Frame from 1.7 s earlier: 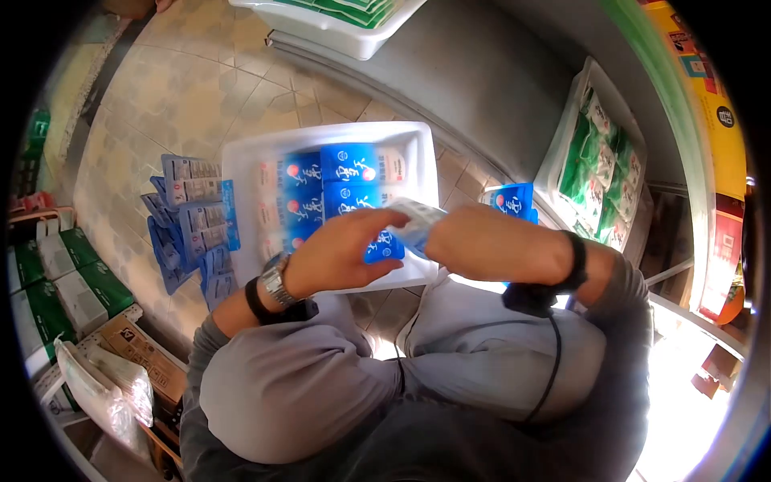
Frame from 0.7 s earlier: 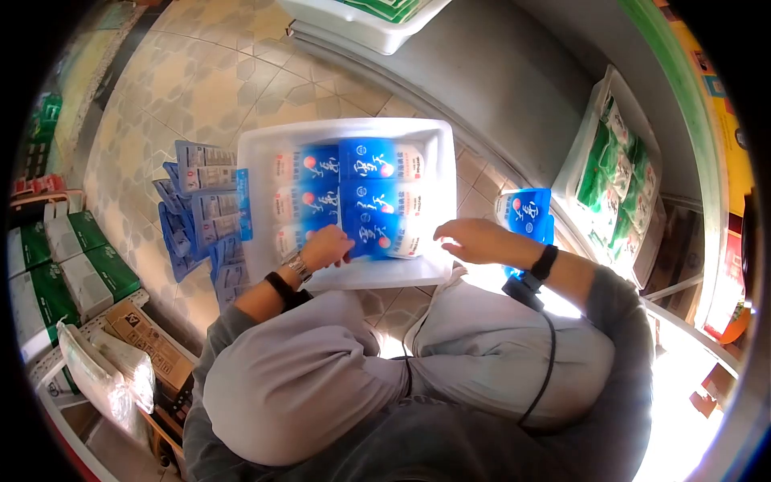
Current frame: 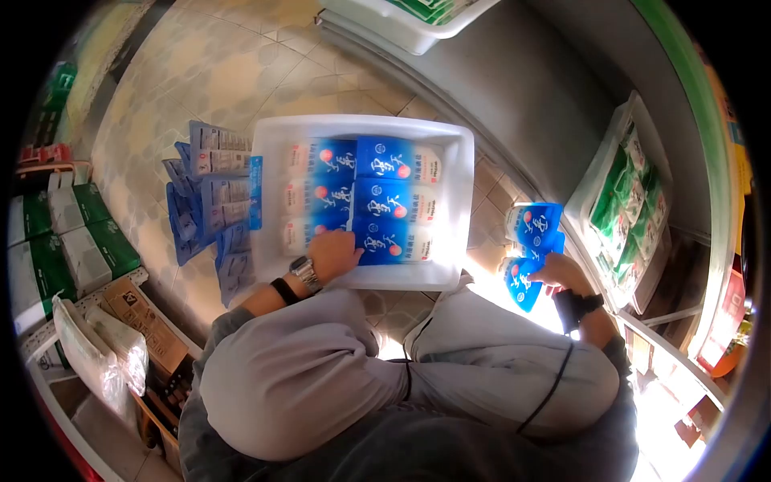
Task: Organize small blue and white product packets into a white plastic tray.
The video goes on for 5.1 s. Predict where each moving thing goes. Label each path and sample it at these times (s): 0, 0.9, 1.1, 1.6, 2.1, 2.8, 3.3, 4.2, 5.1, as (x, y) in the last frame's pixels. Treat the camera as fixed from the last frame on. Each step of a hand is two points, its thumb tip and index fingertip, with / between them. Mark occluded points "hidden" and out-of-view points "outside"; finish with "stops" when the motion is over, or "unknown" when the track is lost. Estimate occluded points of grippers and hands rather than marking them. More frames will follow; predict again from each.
blue and white packet: (520, 284) (504, 288) (514, 281) (387, 202) (305, 157) (313, 160) stops
blue and white packet: (535, 225) (535, 225) (535, 225) (535, 225) (535, 225) (535, 225) (538, 219) (531, 233) (394, 211)
left hand: (359, 253)/(346, 249) (360, 259)/(349, 253) (394, 267)/(396, 250) (381, 199)/(379, 193) (290, 164)/(304, 170) (319, 175)/(312, 145) (335, 170)/(322, 138) (346, 203)/(343, 183) (417, 245)/(384, 170)
right hand: (528, 279)/(544, 282) (510, 295)/(520, 289) (519, 292)/(529, 280) (422, 188)/(412, 175) (453, 241)/(451, 230) (461, 259)/(461, 250) (511, 237)/(525, 248) (540, 224)/(544, 230) (389, 222)/(405, 235)

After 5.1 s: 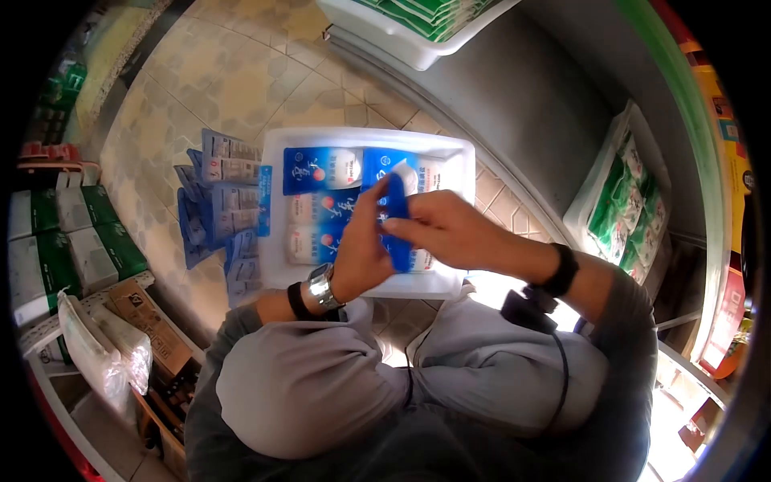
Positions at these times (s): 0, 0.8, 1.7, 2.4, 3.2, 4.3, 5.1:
blue and white packet: (398, 217) (301, 205) (322, 216) (321, 209) stops
blue and white packet: hidden (496, 240) (496, 240) (491, 249) (489, 263) (455, 207) (448, 213)
left hand: (419, 252)/(389, 180) (297, 209)/(300, 208) (329, 247)/(326, 199) (327, 232)/(354, 191) (325, 241)/(317, 226) (306, 193)/(307, 187) (302, 222)/(310, 206)
right hand: (392, 227)/(407, 241) (450, 255)/(449, 260) (458, 267)/(456, 272) (491, 264)/(490, 249) (509, 261)/(510, 259) (470, 230)/(466, 223) (465, 235)/(463, 229)

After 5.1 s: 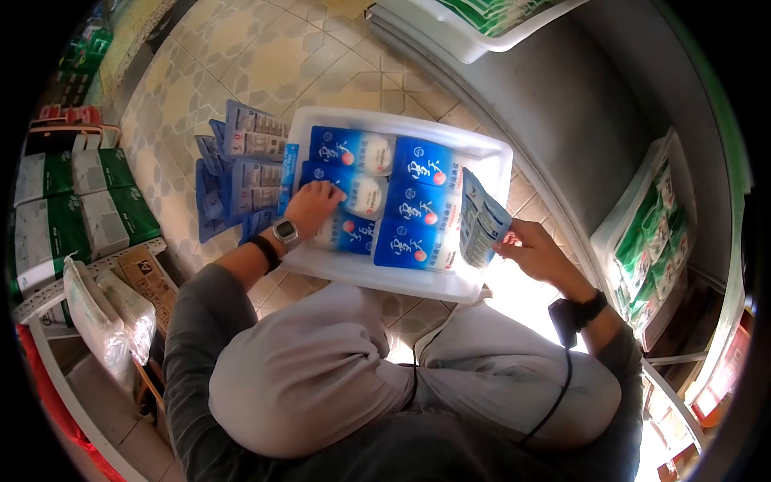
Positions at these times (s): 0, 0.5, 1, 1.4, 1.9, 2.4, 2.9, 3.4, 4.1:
blue and white packet: (346, 192) (345, 192) (347, 207) (356, 182) (346, 197) stops
blue and white packet: (482, 221) (485, 227) (488, 229) (490, 231) (488, 232) (489, 235) (481, 224) (389, 230) (338, 233)
left hand: (324, 206)/(335, 190) (312, 215)/(315, 208) (315, 208)/(326, 201) (321, 206)/(329, 201) (350, 219)/(371, 194) (364, 210)/(375, 171) (395, 208)/(390, 168) (365, 216)/(356, 206) (312, 229)/(307, 232)
right hand: (495, 245)/(492, 237) (496, 251)/(494, 242) (496, 252)/(495, 245) (499, 253)/(498, 249) (496, 254)/(495, 247) (498, 258)/(496, 255) (487, 246)/(485, 240) (446, 283)/(445, 281) (478, 279)/(478, 282)

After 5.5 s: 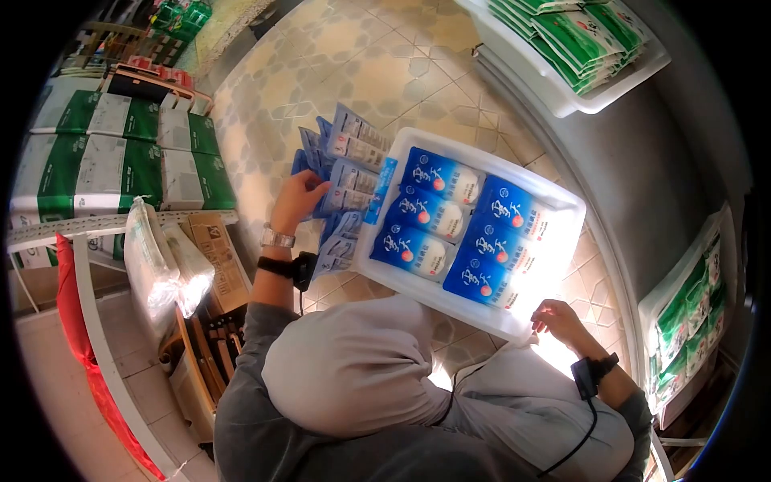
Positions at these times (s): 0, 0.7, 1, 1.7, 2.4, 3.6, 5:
bunch of blue and white packets: (347, 189) (349, 186) (353, 186) (405, 189) (494, 260) (494, 282) (498, 287)
left hand: (328, 186)/(316, 185) (340, 191)/(329, 190) (340, 189)/(328, 195) (367, 190)/(336, 208) (489, 299)/(472, 291) (470, 213)/(486, 177) (467, 220)/(484, 187)
right hand: (535, 316)/(533, 321) (533, 319)/(532, 325) (537, 322)/(535, 327) (539, 291)/(538, 298) (528, 282)/(514, 301) (524, 297)/(517, 306) (525, 300)/(521, 309)

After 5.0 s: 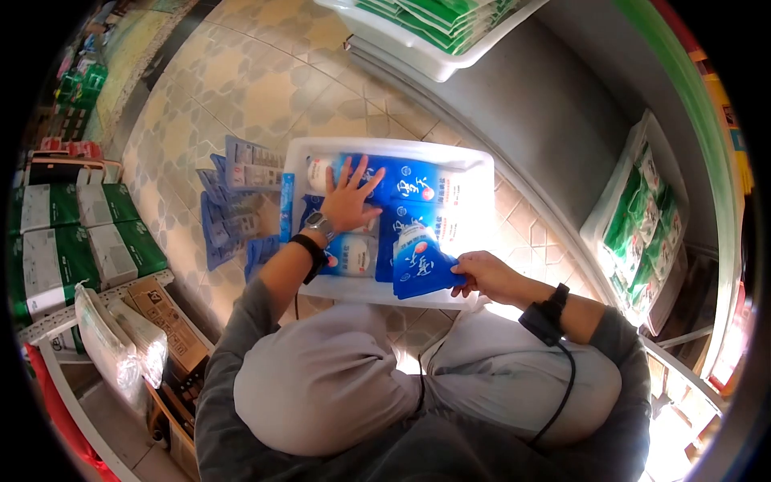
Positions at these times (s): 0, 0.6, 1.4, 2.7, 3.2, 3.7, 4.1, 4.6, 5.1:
bunch of blue and white packets: (423, 263) (436, 286) (456, 278) (428, 278) (342, 257) stops
bunch of blue and white packets: (261, 254) (261, 254) (261, 254) (261, 254) (261, 254) (261, 254) (262, 260) (260, 268) (241, 267)
left hand: (376, 209)/(383, 172) (403, 270)/(439, 257) (332, 220)/(339, 193) (395, 288)/(433, 248) (322, 271)/(351, 237) (266, 247)/(254, 231) (271, 261)/(258, 255) (253, 264)/(247, 272) (206, 285)/(201, 286)
right hand: (454, 266)/(454, 276) (463, 268)/(461, 277) (479, 263)/(475, 268) (447, 257)/(441, 263) (453, 259)/(452, 262) (459, 263)/(459, 265) (460, 264)/(461, 266) (467, 268)/(465, 271) (462, 256)/(459, 258)

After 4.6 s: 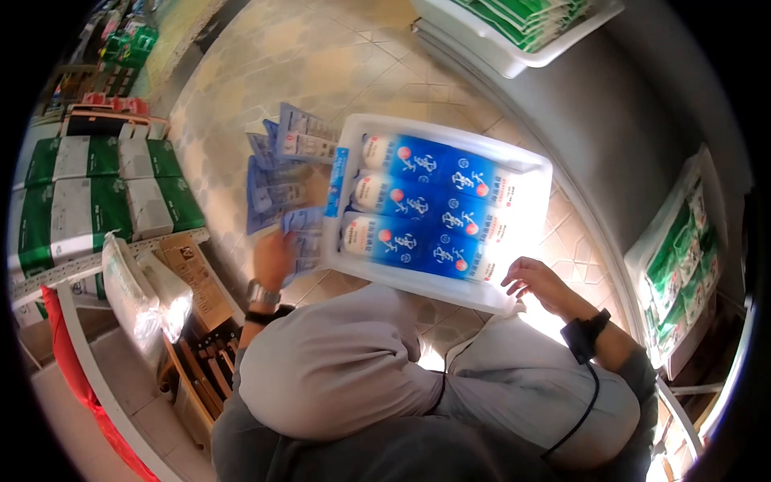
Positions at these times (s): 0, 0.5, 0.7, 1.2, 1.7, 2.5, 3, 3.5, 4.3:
bunch of blue and white packets: (301, 240) (283, 238) (378, 218) (449, 220) (427, 223) (424, 231) (407, 249) (407, 249) (400, 250)
blue and white packet: hidden hidden hidden hidden (441, 188) (474, 176) (480, 176) stops
blue and white packet: hidden hidden hidden hidden hidden (427, 210) (419, 215) (444, 229) (468, 219)
left hand: (294, 234)/(286, 242) (243, 250)/(237, 251) (324, 234)/(325, 220) (403, 235)/(419, 230) (382, 242)/(396, 237) (393, 236)/(407, 195) (390, 241)/(416, 191) (426, 247)/(449, 201) (393, 256)/(399, 195)
right hand: (511, 273)/(508, 276) (509, 260)/(505, 261) (508, 253)/(508, 251) (510, 262)/(515, 240) (475, 216)/(465, 181) (485, 206)/(471, 172) (487, 215)/(485, 182) (457, 259)/(456, 191) (489, 253)/(482, 198)

